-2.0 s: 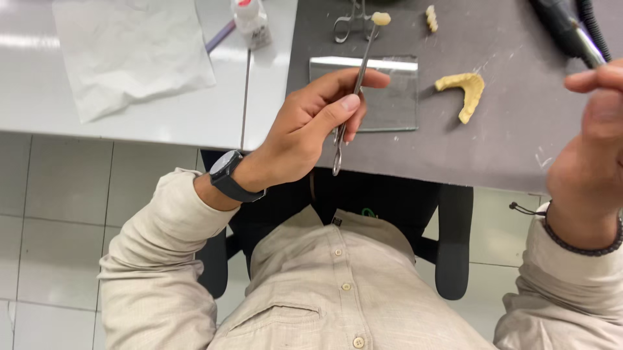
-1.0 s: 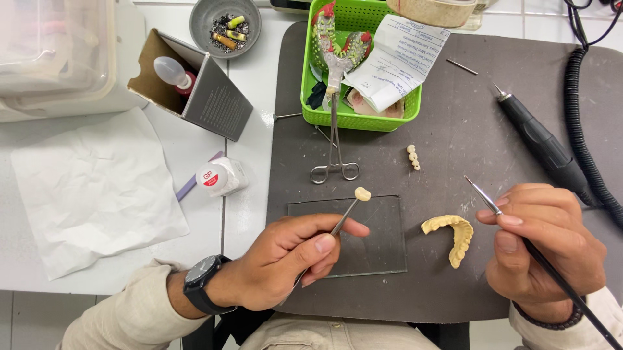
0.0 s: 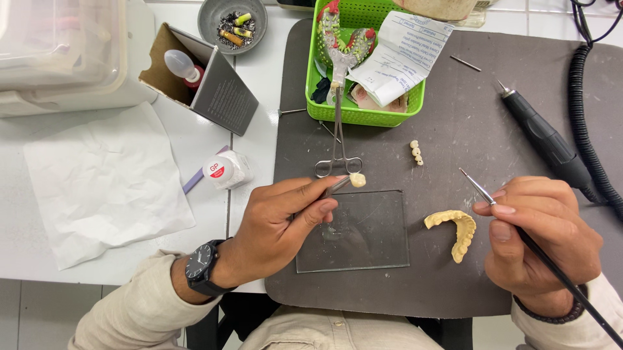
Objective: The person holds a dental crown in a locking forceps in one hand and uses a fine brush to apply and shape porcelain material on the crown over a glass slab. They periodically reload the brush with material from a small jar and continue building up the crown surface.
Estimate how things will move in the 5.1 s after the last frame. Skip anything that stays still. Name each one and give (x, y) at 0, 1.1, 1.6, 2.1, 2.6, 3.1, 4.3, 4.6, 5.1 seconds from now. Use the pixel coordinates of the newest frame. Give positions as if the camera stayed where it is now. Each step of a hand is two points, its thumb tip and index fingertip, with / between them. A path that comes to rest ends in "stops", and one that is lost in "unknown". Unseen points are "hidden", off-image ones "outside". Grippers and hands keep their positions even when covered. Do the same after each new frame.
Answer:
steel locking forceps with dental crown: (324, 196) hidden hidden hidden outside outside outside outside outside
fine black-handled brush: (537, 253) hidden hidden hidden outside outside hidden hidden hidden

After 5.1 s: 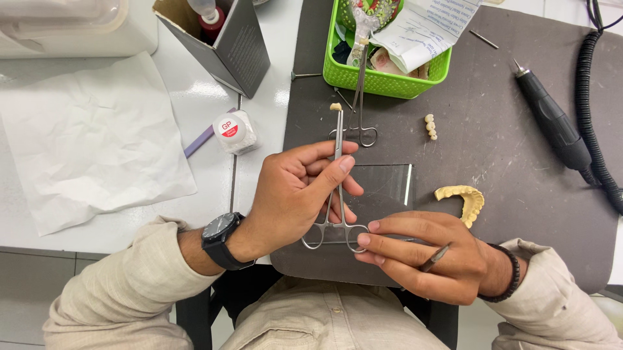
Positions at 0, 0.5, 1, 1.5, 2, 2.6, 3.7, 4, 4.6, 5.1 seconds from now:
steel locking forceps with dental crown: (337, 178) (337, 212) (358, 263) (364, 268) (365, 266) (344, 268) (340, 293) (338, 300) (332, 305) (332, 313)
fine black-handled brush: (434, 259) (444, 265) (431, 274) (439, 281) (440, 279) (446, 261) (354, 247) (353, 247) (362, 248) (360, 249)
left hand: (345, 164)/(358, 151) (326, 183)/(341, 184) (355, 246)/(366, 248) (362, 251)/(369, 259) (362, 251)/(369, 256) (338, 251)/(353, 246) (328, 279)/(345, 272) (327, 287)/(345, 278) (321, 299)/(338, 285) (323, 312)/(340, 293)
right hand: (366, 258)/(384, 252) (410, 288)/(398, 256) (398, 248)/(405, 238) (401, 250)/(411, 243) (397, 249)/(406, 241) (411, 233)/(422, 222) (375, 231)/(364, 223) (376, 232)/(367, 223) (387, 231)/(379, 221) (382, 236)/(376, 228)

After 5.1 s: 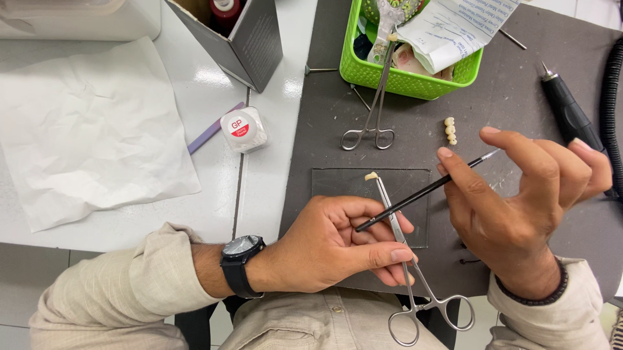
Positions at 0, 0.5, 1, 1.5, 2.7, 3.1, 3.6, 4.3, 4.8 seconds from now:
steel locking forceps with dental crown: (403, 253) (407, 262) (411, 264) (410, 264) (401, 265) (384, 268) (380, 265) (379, 272) (379, 276)
fine black-handled brush: (429, 189) (515, 253) (521, 262) (520, 260) (509, 260) (537, 218) (452, 221) (461, 250) (415, 227)
left hand: (397, 249)/(409, 234) (405, 264)/(414, 253) (409, 268)/(420, 255) (409, 268)/(421, 256) (398, 268)/(411, 256) (380, 268)/(394, 254) (372, 263)/(387, 248) (372, 279)/(389, 258) (374, 284)/(390, 258)
right hand: (458, 173)/(454, 162) (464, 229)/(473, 217) (446, 229)/(467, 218) (445, 225)/(466, 216) (434, 226)/(454, 216) (481, 199)/(497, 185) (422, 187)/(427, 168) (432, 197)/(430, 178) (434, 190)/(434, 178)

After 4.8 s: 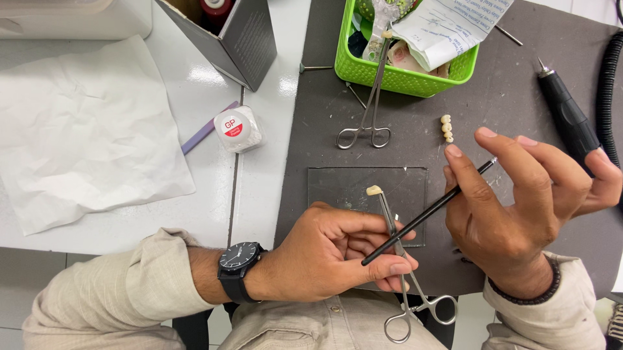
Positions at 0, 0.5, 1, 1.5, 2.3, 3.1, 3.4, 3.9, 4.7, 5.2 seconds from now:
steel locking forceps with dental crown: (400, 257) (401, 261) (403, 267) (407, 271) (410, 272) (411, 275) (408, 275) (411, 277) (410, 280) (410, 284)
fine black-handled brush: (433, 209) (554, 240) (534, 262) (487, 229) (523, 262) (517, 260) (537, 248) (459, 225) (441, 230) (437, 224)
left hand: (397, 264)/(410, 239) (396, 266)/(412, 245) (400, 273)/(412, 254) (402, 278)/(414, 260) (406, 279)/(423, 252) (409, 282)/(422, 264) (405, 281)/(419, 259) (405, 280)/(418, 261) (406, 285)/(417, 264) (405, 289)/(418, 264)
right hand: (453, 171)/(453, 159) (481, 178)/(501, 158) (469, 194)/(477, 191) (466, 193)/(474, 176) (453, 231)/(465, 220) (450, 231)/(463, 221) (483, 223)/(495, 210) (454, 202)/(458, 190) (471, 202)/(470, 188) (474, 197)/(463, 190)

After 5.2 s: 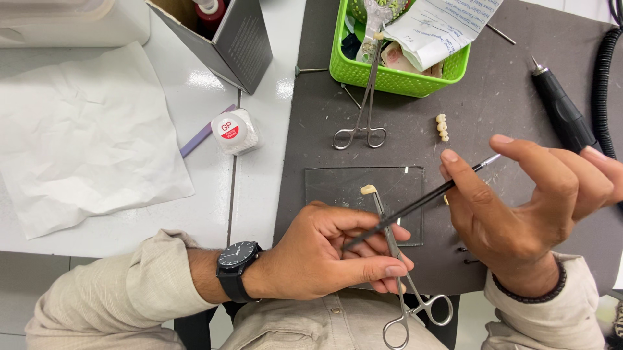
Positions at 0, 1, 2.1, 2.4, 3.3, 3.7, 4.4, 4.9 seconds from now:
steel locking forceps with dental crown: (396, 261) (398, 266) (396, 265) (393, 262) (396, 265) (400, 268) (414, 282) (417, 286)
fine black-handled brush: (424, 200) (504, 257) (501, 254) (530, 215) (426, 220) (467, 216) (522, 290) (528, 298)
left hand: (390, 265)/(404, 241) (396, 271)/(404, 259) (393, 272)/(405, 256) (390, 267)/(402, 249) (394, 272)/(406, 252) (397, 273)/(410, 249) (412, 290)/(424, 270) (412, 293)/(426, 267)
right hand: (461, 171)/(449, 163) (451, 233)/(452, 221) (442, 227)/(447, 216) (481, 212)/(488, 196) (454, 190)/(449, 180) (479, 190)/(478, 177) (459, 266)/(474, 249) (454, 267)/(468, 254)

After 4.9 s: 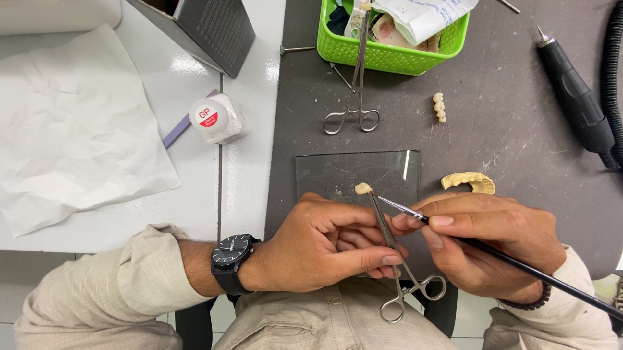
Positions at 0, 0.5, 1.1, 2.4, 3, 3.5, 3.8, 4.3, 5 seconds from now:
fine black-handled brush: (500, 255) (501, 253) (547, 193) (431, 184) (513, 246) (500, 244) (500, 243) (519, 242) (389, 204)
left hand: (388, 257)/(403, 232) (389, 257)/(401, 242) (387, 253)/(398, 237) (382, 251)/(396, 231) (381, 255)/(395, 232) (384, 260)/(392, 251) (385, 260)/(393, 251) (382, 258)/(396, 236) (378, 257)/(393, 236)
right hand: (429, 229)/(441, 214) (433, 225)/(443, 209) (478, 178)/(499, 166) (436, 158)/(430, 144) (449, 216)/(453, 204) (423, 213)/(433, 202) (421, 212)/(431, 202) (452, 202)/(467, 194) (415, 176)/(409, 166)

